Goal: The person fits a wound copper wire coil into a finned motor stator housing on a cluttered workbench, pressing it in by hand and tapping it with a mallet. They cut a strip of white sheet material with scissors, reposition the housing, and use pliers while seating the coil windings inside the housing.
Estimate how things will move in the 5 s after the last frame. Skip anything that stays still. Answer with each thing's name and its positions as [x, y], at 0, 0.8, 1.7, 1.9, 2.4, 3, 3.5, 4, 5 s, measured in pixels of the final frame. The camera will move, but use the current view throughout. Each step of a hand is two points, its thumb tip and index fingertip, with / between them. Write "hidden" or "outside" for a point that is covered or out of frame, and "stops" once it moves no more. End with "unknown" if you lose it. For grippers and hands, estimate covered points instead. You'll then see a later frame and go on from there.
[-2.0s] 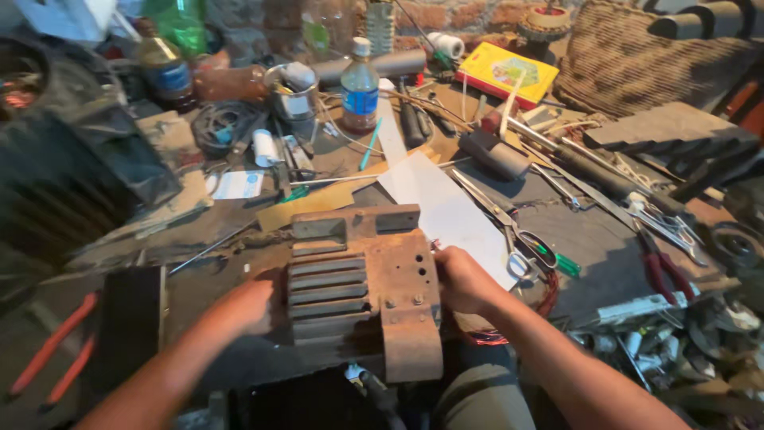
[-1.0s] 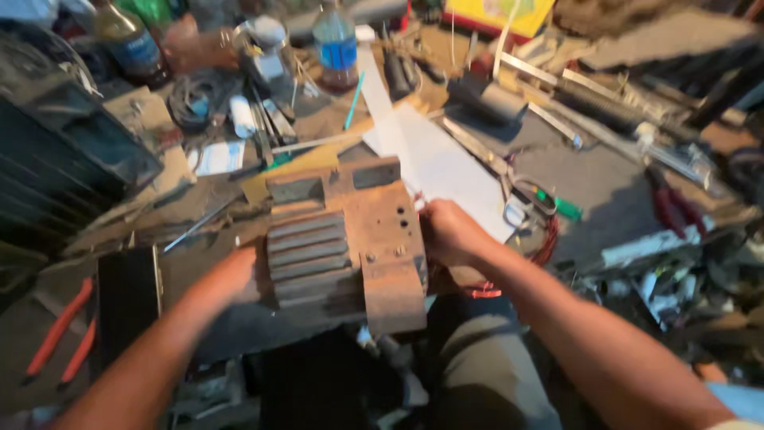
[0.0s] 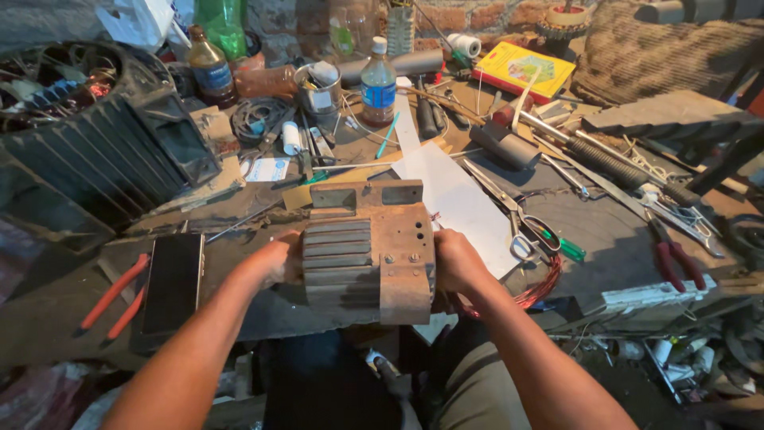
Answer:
left hand: [314, 274]/[317, 260] [329, 285]/[328, 275] [339, 202]/[321, 174] [345, 230]/[314, 185] [325, 259]/[312, 244] [321, 264]/[328, 261] [324, 271]/[328, 261] [331, 272]/[331, 265] [327, 270]/[294, 252]
right hand: [424, 253]/[420, 249] [354, 227]/[367, 226] [366, 211]/[371, 213] [369, 212]/[374, 215] [453, 243]/[459, 234] [434, 270]/[404, 263] [431, 273]/[404, 267] [433, 271]/[405, 264] [435, 267]/[410, 253]

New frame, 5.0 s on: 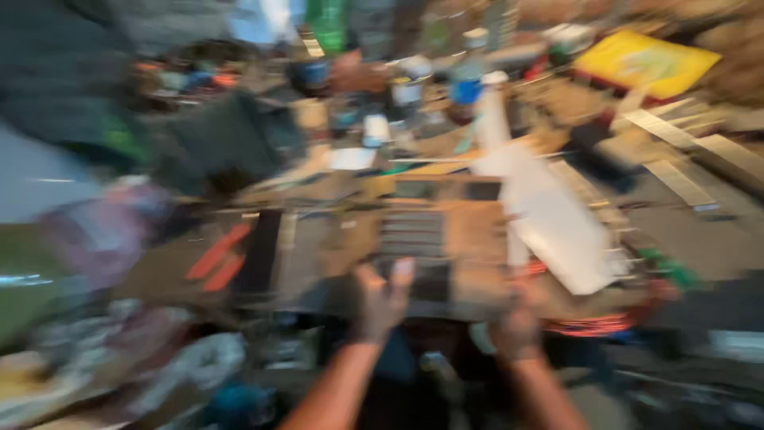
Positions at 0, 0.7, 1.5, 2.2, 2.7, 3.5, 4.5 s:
rusty finned motor stator housing: [442, 245] [446, 248] [442, 249] [430, 249] [407, 247] [429, 244] [453, 256]
left hand: [405, 258]/[375, 237] [406, 269]/[402, 258] [399, 271]/[392, 258] [380, 273]/[377, 258] [354, 275]/[362, 264] [385, 267]/[388, 261] [386, 269]/[401, 257]
right hand: [518, 271]/[490, 254] [505, 295]/[490, 267] [504, 295]/[488, 266] [505, 308]/[505, 285] [493, 267]/[493, 259] [493, 256]/[494, 251] [497, 263]/[501, 263]

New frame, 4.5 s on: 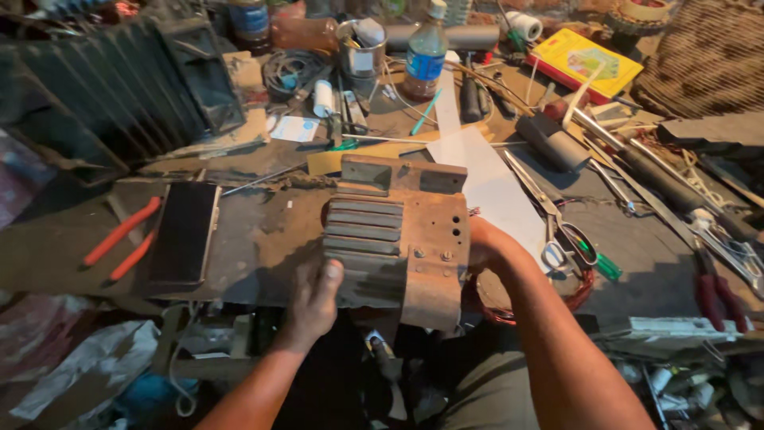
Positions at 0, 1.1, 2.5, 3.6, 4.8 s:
rusty finned motor stator housing: [398, 241] [391, 257] [408, 256] stops
left hand: [326, 256]/[344, 242] [333, 257]/[343, 251] [328, 257]/[331, 252] [329, 255]/[347, 250] [340, 255]/[349, 250]
right hand: [439, 249]/[443, 248] [448, 265]/[432, 254] [454, 260]/[445, 254] [454, 274]/[443, 256] [446, 269]/[434, 245]

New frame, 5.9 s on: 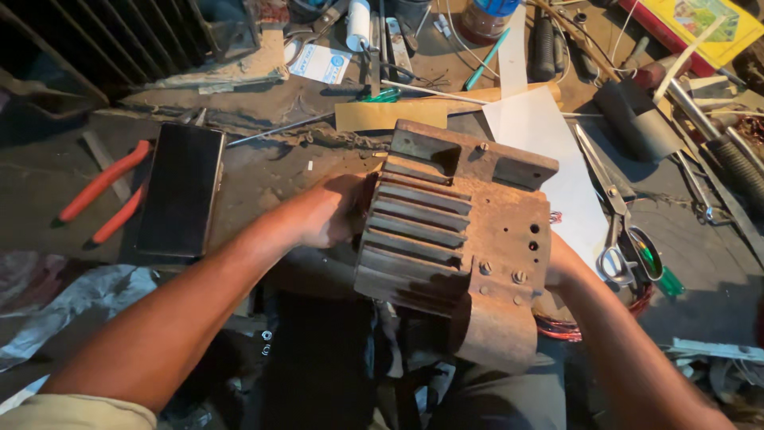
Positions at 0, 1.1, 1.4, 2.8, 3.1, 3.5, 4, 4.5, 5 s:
rusty finned motor stator housing: [456, 239] [542, 232] [545, 239] [303, 234] [292, 228] [426, 225] [420, 233] [413, 234] [412, 235]
left hand: [366, 223]/[382, 209] [381, 217]/[394, 202] [385, 214]/[395, 212] [192, 226]/[202, 216] [212, 203]/[220, 201] [404, 145]/[401, 105] [434, 177]/[446, 136] [434, 202]/[411, 120] [424, 280]/[382, 211]
right hand: [495, 256]/[484, 229] [525, 255]/[517, 225] [523, 254]/[516, 227] [478, 264]/[479, 253] [510, 249]/[498, 248] [628, 293]/[597, 251] [627, 226]/[602, 193] [526, 310]/[518, 259] [503, 233]/[498, 220]

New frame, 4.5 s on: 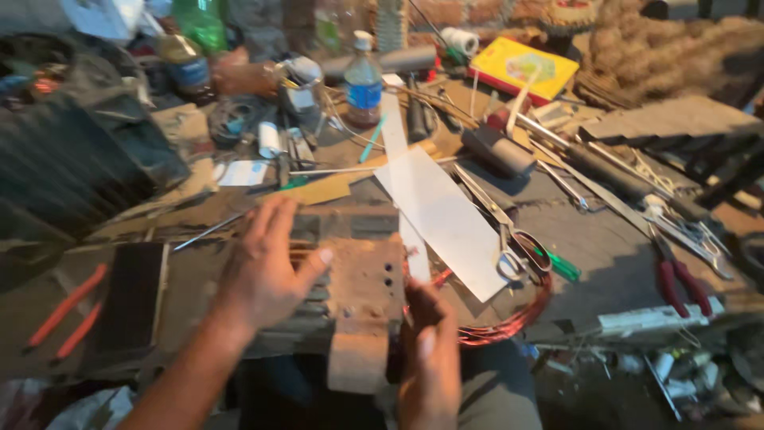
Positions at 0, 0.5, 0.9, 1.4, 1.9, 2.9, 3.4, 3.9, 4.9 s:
rusty finned motor stator housing: [334, 287] [329, 287] [314, 279] [322, 265] [325, 260] [349, 260] [323, 263] [344, 235] [296, 246]
wide white sheet: [444, 221] [444, 221] [444, 221] [455, 189] [459, 198] stops
loose copper wire coil: [495, 305] [495, 305] [495, 305] [500, 245] stops
left hand: [326, 253]/[293, 198] [321, 315]/[267, 267] [278, 308]/[246, 272] [348, 286]/[354, 245] [400, 278]/[402, 244] [310, 253]/[279, 202] [270, 269]/[252, 228] [305, 246]/[270, 216] [308, 338]/[307, 324]
right hand: [436, 325]/[432, 285] [403, 264]/[403, 256] [393, 226]/[396, 222] [469, 275]/[475, 248] [360, 364]/[363, 345] [380, 366]/[387, 342] [374, 285]/[374, 257] [388, 333]/[389, 315] [338, 348]/[344, 342]

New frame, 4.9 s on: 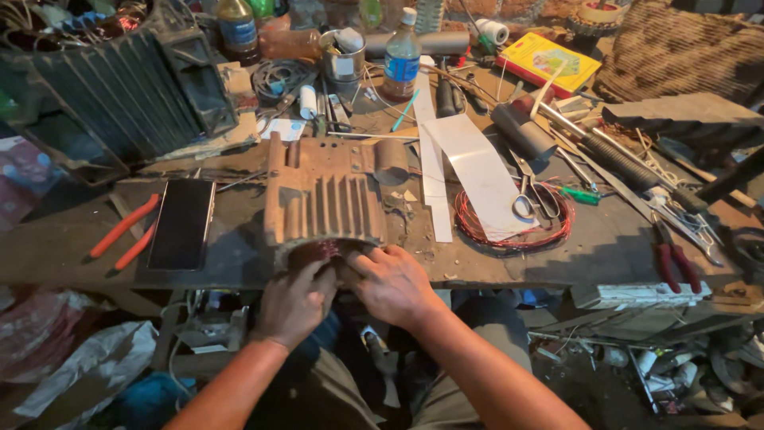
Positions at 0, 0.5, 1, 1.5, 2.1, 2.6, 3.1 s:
rusty finned motor stator housing: [326, 203] [352, 197] [378, 198] [370, 197] [375, 201] stops
black smartphone: [183, 225] [183, 225] [183, 225] [188, 216] [76, 208] [57, 243] [57, 243]
orange-red handled pliers: [131, 231] [131, 231] [131, 231] [131, 231] [131, 231] [178, 212] [298, 249]
left hand: [333, 284]/[333, 272] [342, 288]/[341, 282] [269, 253]/[261, 243] [216, 231]/[152, 199] [115, 234]/[85, 220] [187, 231]/[184, 215] [295, 265]/[296, 245]
right hand: [361, 295]/[365, 291] [374, 288]/[380, 287] [384, 278]/[389, 265] stops

